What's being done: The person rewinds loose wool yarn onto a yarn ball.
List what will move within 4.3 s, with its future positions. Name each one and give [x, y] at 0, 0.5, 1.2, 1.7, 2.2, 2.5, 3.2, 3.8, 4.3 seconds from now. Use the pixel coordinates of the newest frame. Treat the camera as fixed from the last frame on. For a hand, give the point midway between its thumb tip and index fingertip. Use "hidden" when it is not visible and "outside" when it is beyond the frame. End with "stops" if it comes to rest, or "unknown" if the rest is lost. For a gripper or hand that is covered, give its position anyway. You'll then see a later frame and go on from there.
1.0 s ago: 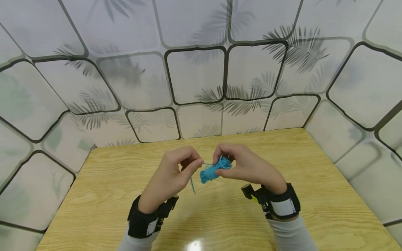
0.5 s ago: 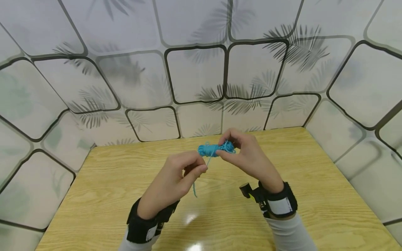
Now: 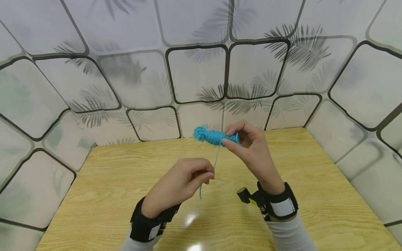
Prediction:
blue wool yarn ball: [217, 137] [210, 179] [214, 158] [218, 137] [213, 157] [212, 176] [213, 156] [208, 150] [204, 146]
left hand: [214, 177] [203, 165] [203, 167] [208, 166] [203, 165] [199, 168] [199, 160] [192, 159] [193, 153]
right hand: [225, 139] [220, 171] [217, 157] [227, 140] [226, 152] [221, 169] [218, 157] [215, 153] [216, 151]

